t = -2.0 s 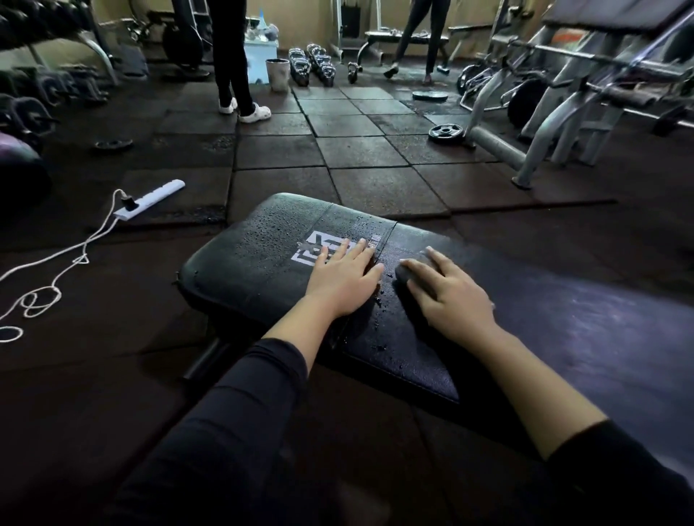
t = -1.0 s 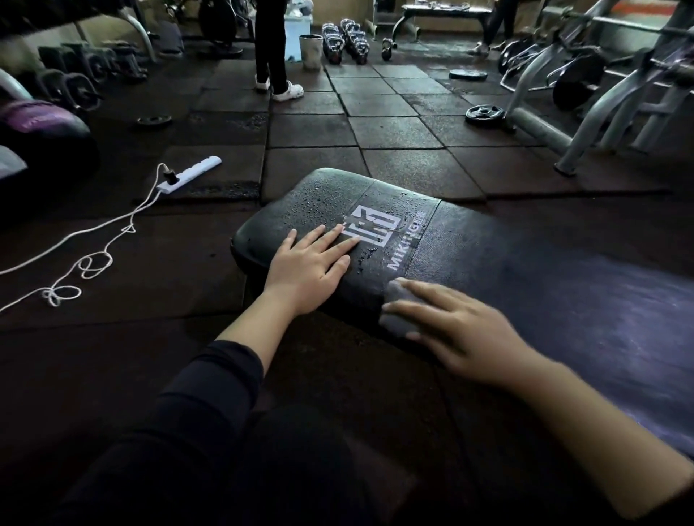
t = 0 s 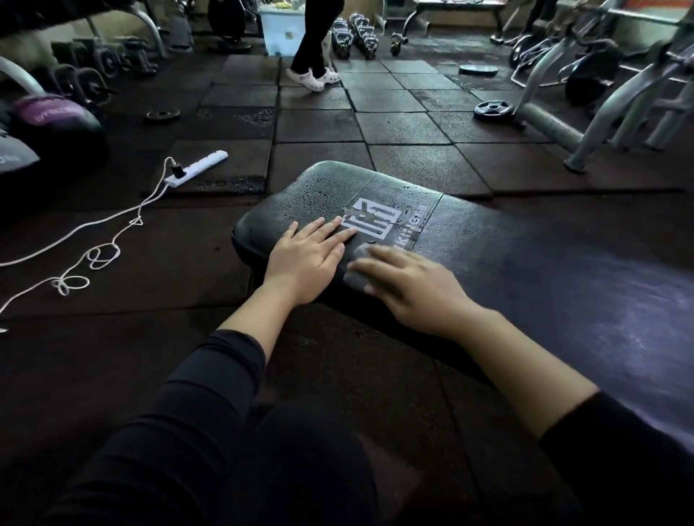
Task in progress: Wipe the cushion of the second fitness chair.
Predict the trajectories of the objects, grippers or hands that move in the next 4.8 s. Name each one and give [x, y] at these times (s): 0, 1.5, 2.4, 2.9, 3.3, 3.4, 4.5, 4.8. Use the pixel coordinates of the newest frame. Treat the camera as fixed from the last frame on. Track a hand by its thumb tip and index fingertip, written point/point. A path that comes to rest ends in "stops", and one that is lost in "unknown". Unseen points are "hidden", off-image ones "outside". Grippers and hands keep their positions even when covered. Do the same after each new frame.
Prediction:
small grey cleaning cloth: [362, 269] [402, 217] [369, 180] [367, 190] [404, 189] [395, 199] [364, 241] [325, 227]
left hand: [341, 243]/[353, 223] [360, 211]/[359, 188] [361, 209]/[353, 184] [360, 210]/[351, 184] [360, 209]/[351, 185] [360, 209]/[351, 185] [312, 222]/[322, 204] [308, 220]/[321, 202]
right hand: [365, 286]/[355, 265] [390, 218]/[380, 199] [367, 182]/[364, 165] [363, 192]/[359, 175] [402, 194]/[401, 176] [390, 205]/[389, 184] [365, 246]/[353, 224] [326, 233]/[319, 208]

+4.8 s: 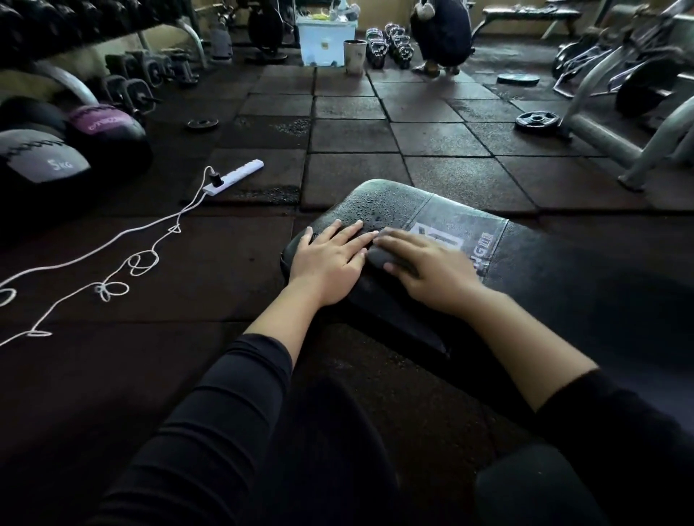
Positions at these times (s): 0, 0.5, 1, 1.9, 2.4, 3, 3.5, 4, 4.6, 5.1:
small grey cleaning cloth: [383, 256] [390, 251] [423, 252] [357, 192] [368, 198] [367, 198] [386, 186] [376, 207] [320, 209] [348, 201]
left hand: [363, 247]/[376, 227] [358, 243]/[372, 226] [355, 239]/[357, 217] [357, 217]/[335, 194] [357, 218]/[337, 195] [357, 218]/[337, 195] [357, 218]/[337, 195] [337, 226]/[324, 205] [317, 240]/[304, 221] [307, 241]/[299, 224]
right hand: [384, 263]/[376, 235] [391, 257]/[383, 230] [423, 258]/[411, 232] [357, 196]/[349, 179] [371, 201]/[364, 183] [367, 198]/[362, 181] [386, 187]/[384, 171] [374, 211]/[372, 192] [317, 209]/[311, 195] [343, 203]/[339, 186]

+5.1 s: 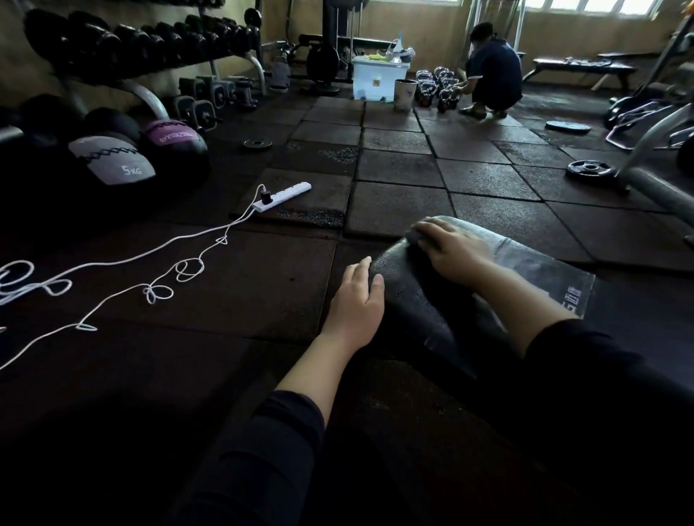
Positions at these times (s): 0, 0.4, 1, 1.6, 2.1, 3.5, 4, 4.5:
small grey cleaning cloth: [420, 236] [443, 257] [433, 256] [428, 272] [409, 294] [386, 278] [366, 277] [370, 276]
left hand: [377, 274]/[367, 254] [376, 274]/[367, 255] [371, 273]/[367, 255] [405, 259]/[373, 234] [423, 289]/[412, 284] [404, 288]/[382, 253] [381, 285]/[365, 257] [384, 283]/[371, 253]
right hand: [415, 238]/[411, 220] [445, 263]/[435, 238] [434, 261]/[424, 238] [454, 305]/[470, 257] [456, 311]/[470, 258] [459, 297]/[458, 267] stops

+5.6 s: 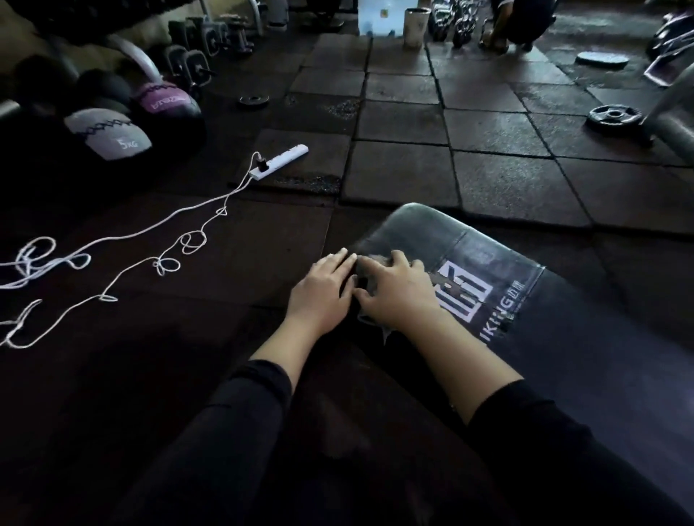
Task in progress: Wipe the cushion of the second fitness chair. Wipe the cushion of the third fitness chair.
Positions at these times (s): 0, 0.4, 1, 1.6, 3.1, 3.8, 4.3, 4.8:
small grey cleaning cloth: [372, 282] [395, 296] hidden hidden outside outside outside outside
left hand: [352, 276]/[352, 251] [359, 291]/[352, 266] unknown
right hand: [355, 287]/[361, 257] [388, 312]/[396, 284] unknown

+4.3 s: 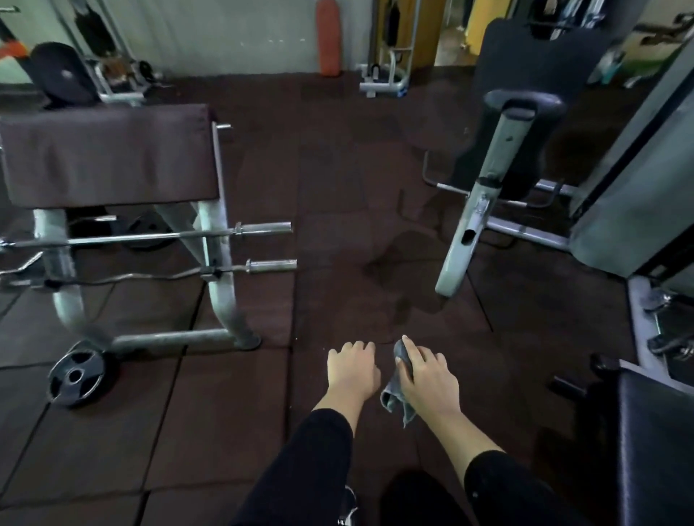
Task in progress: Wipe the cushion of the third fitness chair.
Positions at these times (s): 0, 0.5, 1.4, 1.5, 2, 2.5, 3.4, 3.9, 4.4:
small grey cleaning cloth: [398, 384] [394, 237] [327, 132] [318, 122] [265, 96] [197, 99] [133, 143] [150, 153] [159, 164]
left hand: [373, 363]/[370, 345] [380, 227]/[376, 222] [312, 123]/[308, 124] [304, 117]/[300, 118] [255, 97]/[248, 99] [184, 96]/[177, 100] [133, 143]/[128, 153] [154, 151]/[150, 160] [171, 162]/[165, 169]
right hand: [396, 368]/[403, 344] [397, 223]/[398, 224] [327, 130]/[325, 125] [316, 119]/[315, 115] [258, 89]/[252, 87] [198, 99]/[190, 95] [138, 139]/[124, 149] [158, 148]/[147, 157] [162, 161]/[158, 170]

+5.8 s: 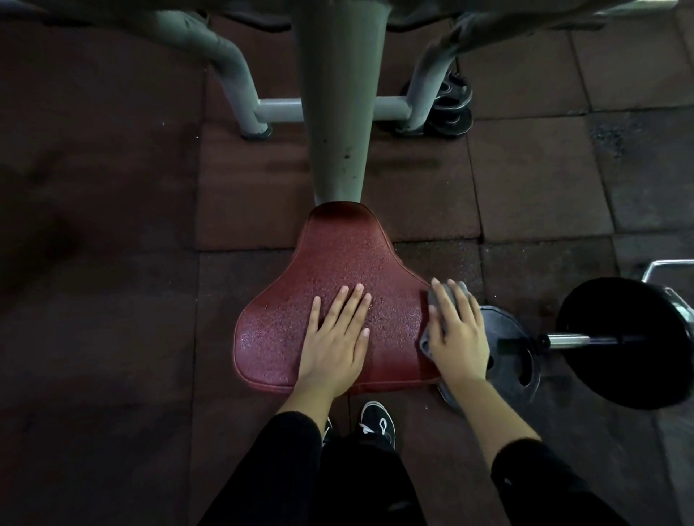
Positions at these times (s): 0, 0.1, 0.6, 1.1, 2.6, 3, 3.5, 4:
small grey cleaning cloth: [445, 323] [433, 340] [442, 327] [376, 278] [373, 283] [381, 254] [324, 259] [347, 218]
left hand: [363, 328]/[362, 294] [363, 328]/[362, 294] [363, 327]/[361, 295] [330, 298]/[315, 266] [324, 298]/[314, 271] [324, 298]/[310, 267] [299, 303]/[282, 272] [300, 305]/[283, 273]
right hand: [439, 308]/[439, 283] [425, 334]/[425, 307] [439, 313]/[440, 288] [353, 280]/[353, 249] [354, 285]/[351, 263] [373, 252]/[373, 231] [296, 268]/[294, 244] [329, 215]/[328, 195]

